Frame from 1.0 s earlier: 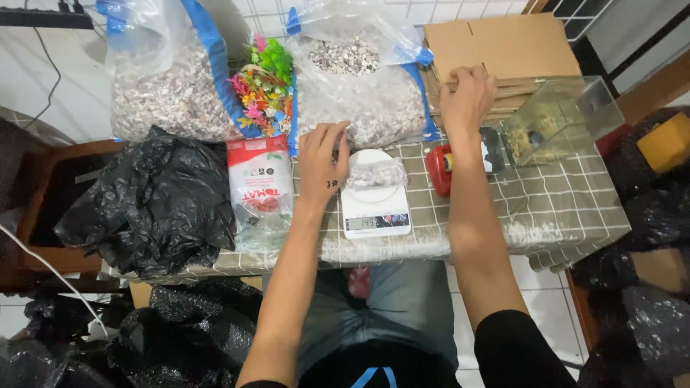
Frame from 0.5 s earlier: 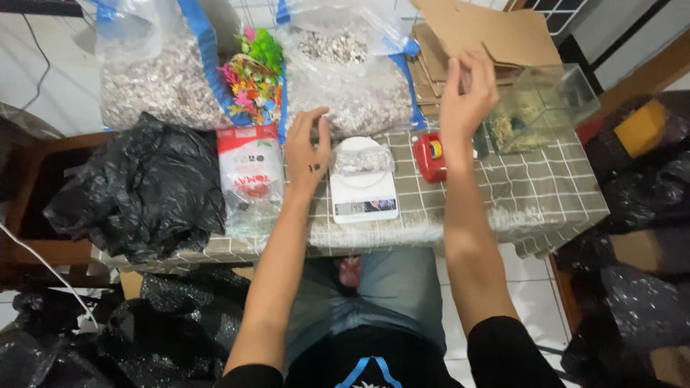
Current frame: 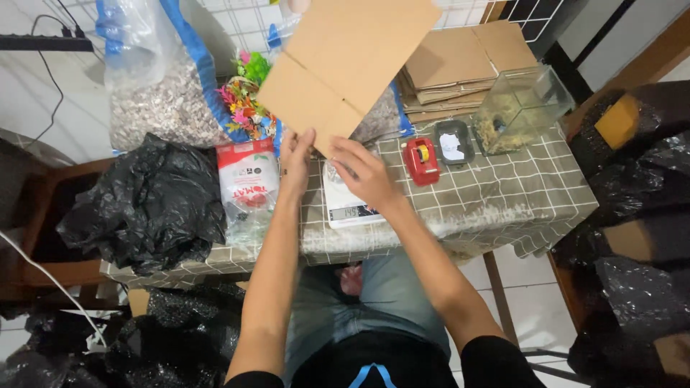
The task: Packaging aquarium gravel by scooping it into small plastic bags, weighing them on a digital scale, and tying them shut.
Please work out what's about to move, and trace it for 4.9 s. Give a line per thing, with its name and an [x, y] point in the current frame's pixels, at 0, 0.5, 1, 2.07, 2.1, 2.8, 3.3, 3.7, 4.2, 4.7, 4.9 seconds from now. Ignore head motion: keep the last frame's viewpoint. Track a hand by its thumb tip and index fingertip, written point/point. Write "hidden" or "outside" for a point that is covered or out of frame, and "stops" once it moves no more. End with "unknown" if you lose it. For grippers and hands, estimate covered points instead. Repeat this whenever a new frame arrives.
brown cardboard box: [347, 63] [339, 93] [334, 101] [339, 114] [339, 114] [351, 114] [349, 111] [349, 114] [343, 125] [345, 121] [354, 118]
left hand: [313, 127]/[309, 117] [280, 132]/[269, 113] [273, 132]/[241, 119] [269, 149]/[266, 111] [267, 149]/[265, 111] [314, 166]/[317, 125] [306, 142]/[294, 118] [308, 141]/[306, 121] [307, 143]/[269, 116] [316, 140]/[307, 119] [334, 153]/[318, 117]
right hand: [325, 160]/[326, 156] [390, 99]/[423, 71] [388, 116]/[417, 85] [419, 119]/[402, 100] [417, 120]/[402, 102] [395, 111]/[414, 81] [422, 121]/[408, 80] [388, 123]/[389, 93] [387, 119]/[406, 88] [387, 119]/[397, 95] [393, 114]/[409, 89]

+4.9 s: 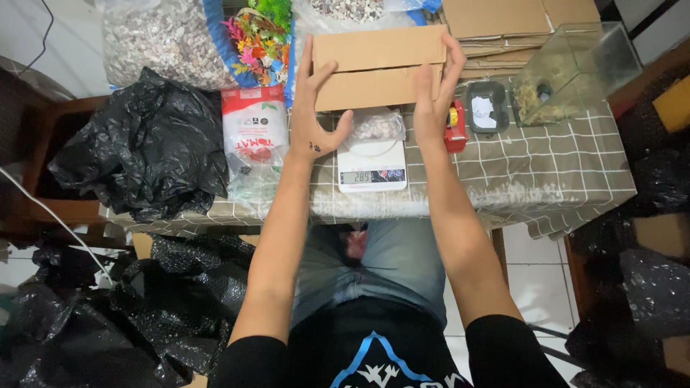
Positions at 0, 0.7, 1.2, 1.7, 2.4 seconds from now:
brown cardboard box: [377, 68] [322, 50] [368, 61] [373, 80] [358, 64]
left hand: [350, 108]/[336, 63] [258, 97]/[255, 61] [295, 61]/[317, 53] [301, 67]/[334, 77] [277, 68]/[293, 40]
right hand: [424, 66]/[446, 37] [431, 71]/[436, 33] [470, 55]/[432, 23] [446, 68]/[437, 27] [413, 67]/[420, 35]

